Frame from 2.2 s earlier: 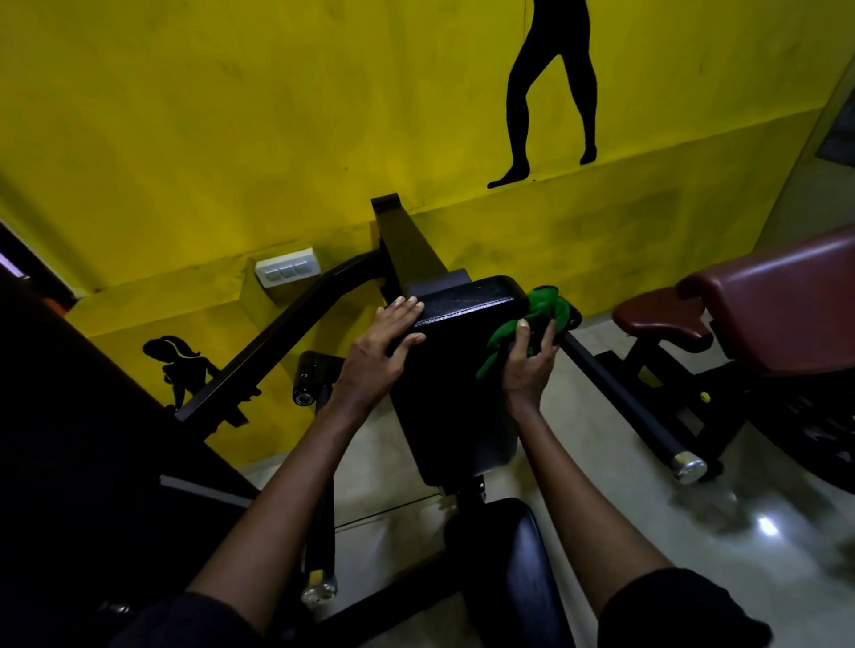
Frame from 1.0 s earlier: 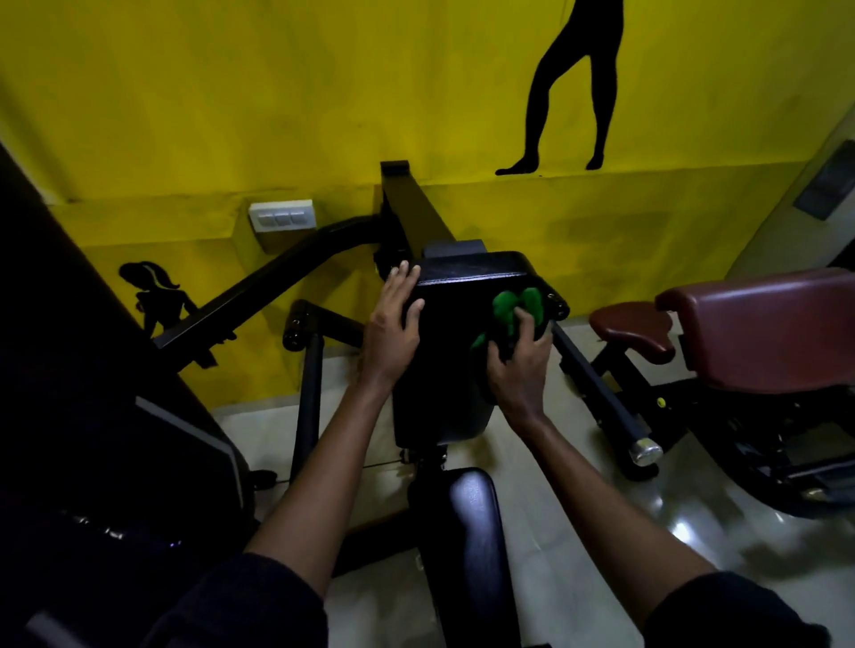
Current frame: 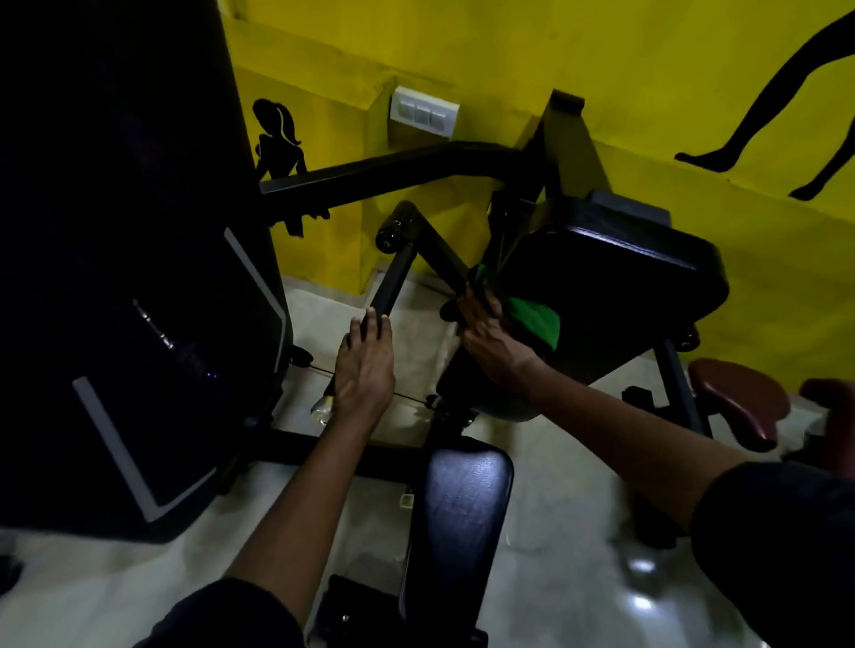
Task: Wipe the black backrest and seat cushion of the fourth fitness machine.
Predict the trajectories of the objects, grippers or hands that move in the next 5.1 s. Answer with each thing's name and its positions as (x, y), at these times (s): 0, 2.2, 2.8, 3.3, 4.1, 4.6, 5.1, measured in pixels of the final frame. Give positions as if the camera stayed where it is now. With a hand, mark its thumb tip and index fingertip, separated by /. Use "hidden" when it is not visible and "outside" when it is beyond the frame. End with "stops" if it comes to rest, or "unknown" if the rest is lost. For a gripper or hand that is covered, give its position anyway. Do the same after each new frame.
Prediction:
green and black cleaning cloth: (510, 318) (475, 405) (476, 412) (573, 349) (579, 295) (579, 336) (638, 359)
left hand: (378, 361)/(378, 311) (391, 360)/(391, 308) (490, 307)/(485, 284) (528, 255)/(549, 205) (523, 242)/(548, 205) (507, 305)/(548, 272) (534, 313)/(584, 279)
right hand: (487, 340)/(480, 320) (443, 406)/(434, 395) (503, 402)/(501, 398) (581, 333)/(611, 336) (535, 285)/(584, 278) (544, 325)/(592, 317) (625, 339)/(653, 341)

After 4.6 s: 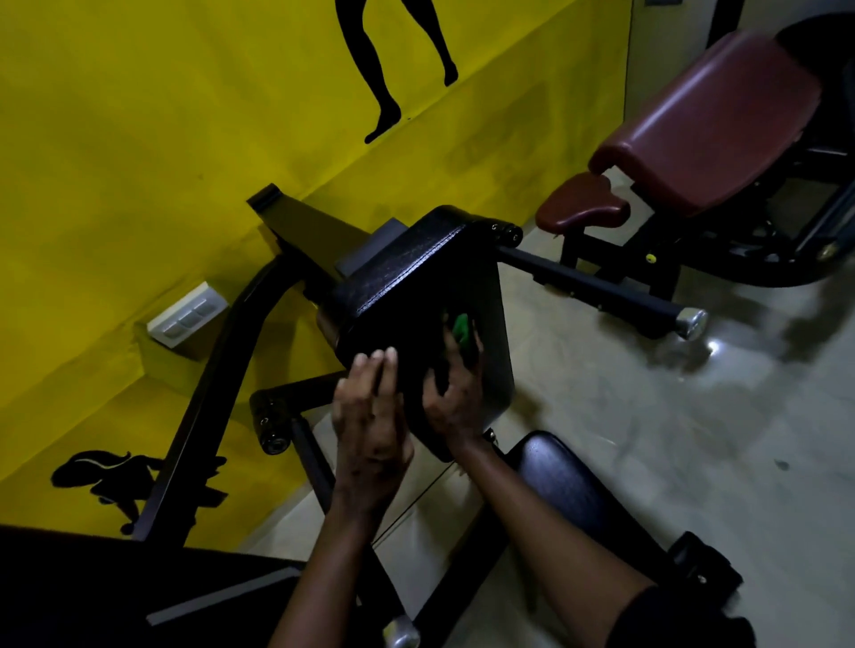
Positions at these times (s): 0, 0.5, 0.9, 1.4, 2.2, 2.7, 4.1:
green and black cleaning cloth: (457, 342) (502, 308) (511, 301) (514, 345) (517, 406) (492, 429) (465, 402)
left hand: (391, 398)/(380, 353) (411, 380)/(406, 324) (446, 355)/(458, 298) (457, 361)/(488, 327) (464, 379)/(486, 334) (441, 394)/(473, 347) (365, 392)/(398, 333)
right hand: (430, 365)/(446, 321) (479, 310)/(494, 286) (500, 308)/(503, 304) (508, 346)/(510, 345) (513, 401)/(508, 406) (494, 433)/(485, 435) (463, 386)/(465, 380)

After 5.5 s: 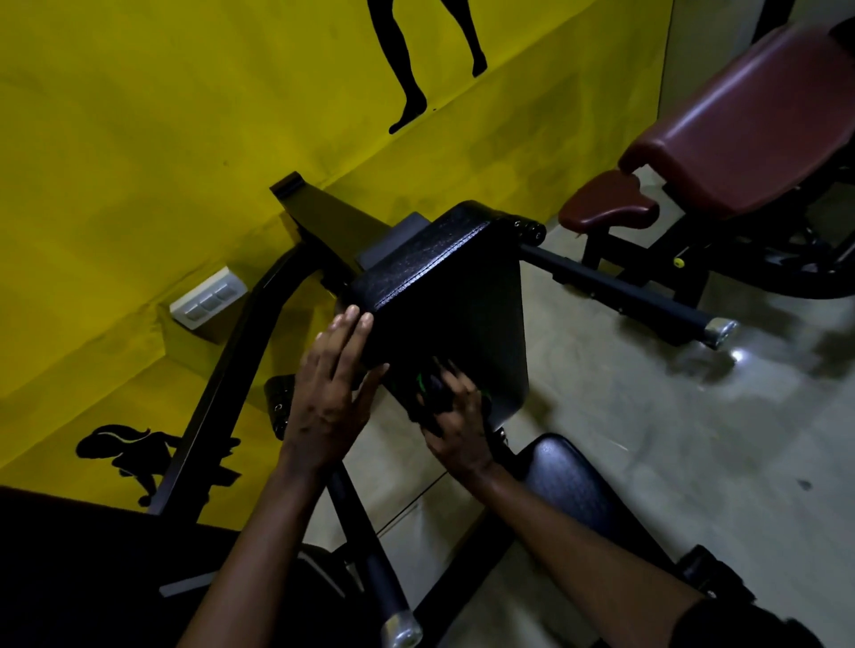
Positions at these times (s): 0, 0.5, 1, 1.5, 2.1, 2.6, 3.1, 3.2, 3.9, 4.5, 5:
green and black cleaning cloth: (438, 394) (492, 394) (519, 402) (535, 462) (566, 494) (556, 477) (531, 488) (521, 493) (527, 457) (557, 446) (593, 471)
left hand: (376, 364)/(357, 315) (420, 397)/(380, 374) (418, 412)/(392, 390) (434, 432)/(402, 421) (536, 550)/(512, 527) (592, 560)/(538, 538) (600, 564)/(542, 549) (602, 566)/(542, 548) (591, 548)/(536, 537) (595, 537)/(532, 518) (597, 539)/(533, 521)
right hand: (424, 421)/(429, 403) (462, 414)/(485, 369) (507, 394)/(503, 395) (530, 411)/(513, 413) (576, 522)/(562, 490) (566, 494)/(547, 470) (532, 511)/(513, 495) (524, 518)/(503, 504) (521, 474)/(509, 454) (552, 455)/(548, 431) (582, 477)/(584, 453)

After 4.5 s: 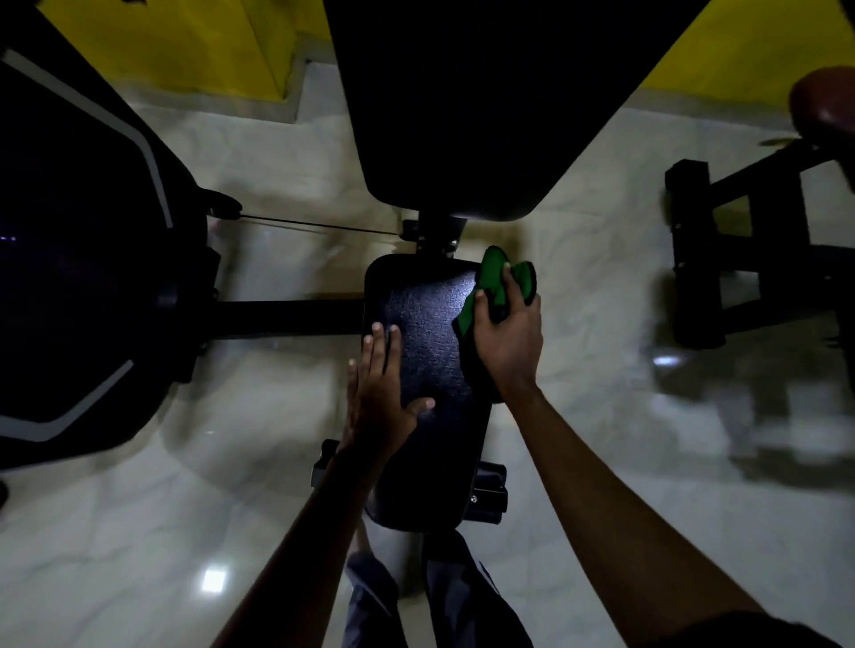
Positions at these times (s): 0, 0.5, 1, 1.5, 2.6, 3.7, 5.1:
green and black cleaning cloth: (496, 291) (501, 349) (447, 296) (381, 299) (402, 347) (485, 362) (405, 475)
left hand: (432, 399)/(390, 326) (432, 402)/(388, 330) (397, 421)/(357, 384) (338, 450)/(328, 425) (348, 431)/(355, 414) (376, 432)/(356, 389) (266, 474)/(291, 463)
right hand: (480, 294)/(505, 268) (484, 342)/(512, 326) (430, 305)/(428, 287) (356, 323)/(359, 311) (391, 364)/(391, 334) (470, 370)/(501, 346) (388, 489)/(384, 463)

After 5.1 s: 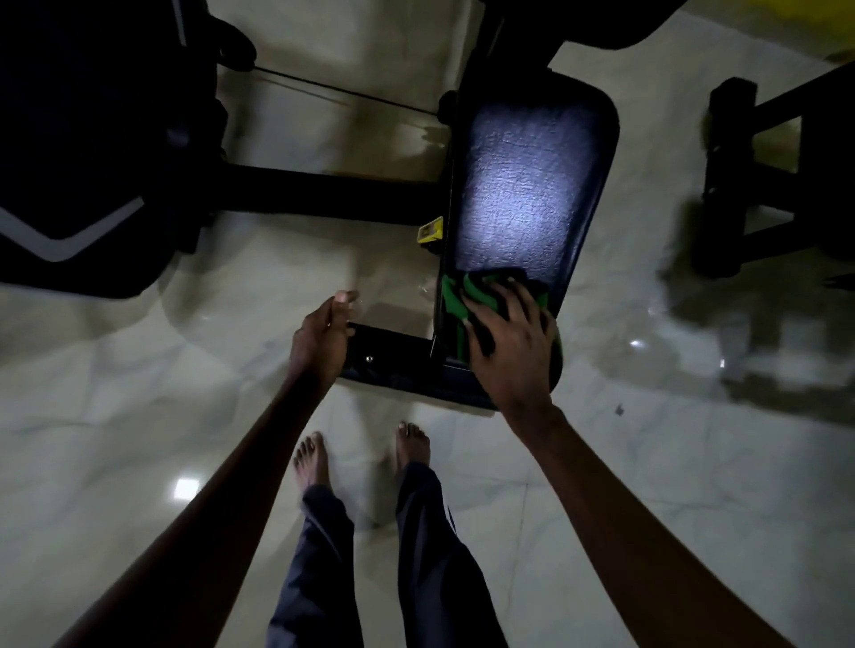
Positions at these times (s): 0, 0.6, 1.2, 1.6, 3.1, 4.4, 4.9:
green and black cleaning cloth: (490, 307) (480, 323) (534, 340) (552, 331) (427, 257) (460, 143) (480, 122)
left hand: (340, 294)/(358, 295) (355, 290)/(369, 285) (446, 312)/(436, 281) (453, 305)/(448, 275) (453, 335)/(445, 332) (469, 305)/(442, 245) (444, 267)/(429, 214)
right hand: (471, 321)/(467, 296) (450, 375)/(443, 362) (534, 337)/(555, 316) (562, 300)/(555, 299) (427, 285)/(430, 265) (439, 141)/(455, 130) (458, 136)/(464, 113)

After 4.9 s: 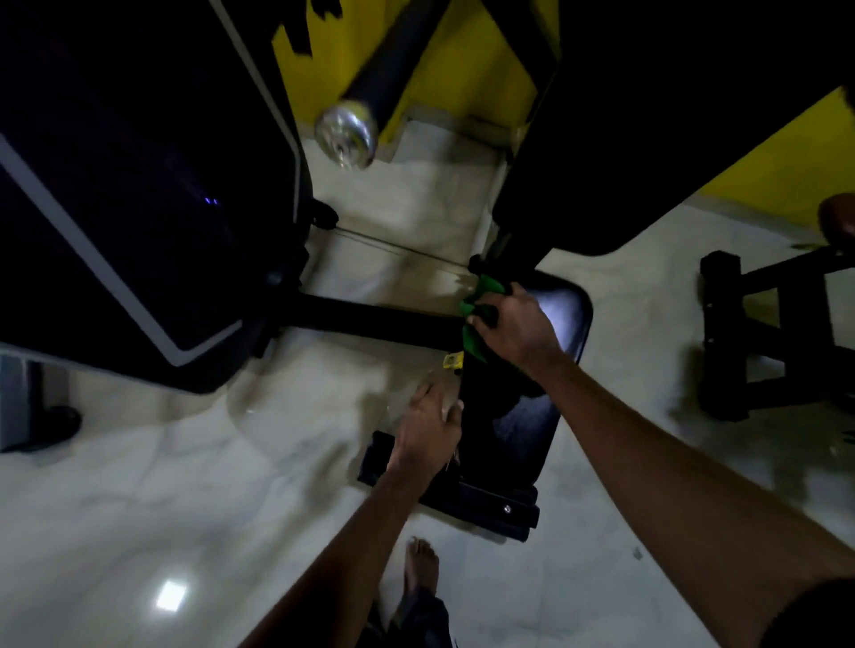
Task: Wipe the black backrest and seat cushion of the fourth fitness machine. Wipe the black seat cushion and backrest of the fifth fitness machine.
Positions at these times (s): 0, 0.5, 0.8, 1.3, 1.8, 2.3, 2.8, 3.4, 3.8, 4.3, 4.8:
green and black cleaning cloth: (486, 314) (529, 191) outside hidden hidden hidden hidden hidden hidden outside outside
left hand: (456, 406)/(449, 368) (447, 214)/(424, 116) outside unknown
right hand: (471, 322)/(476, 307) (506, 190)/(518, 180) outside unknown

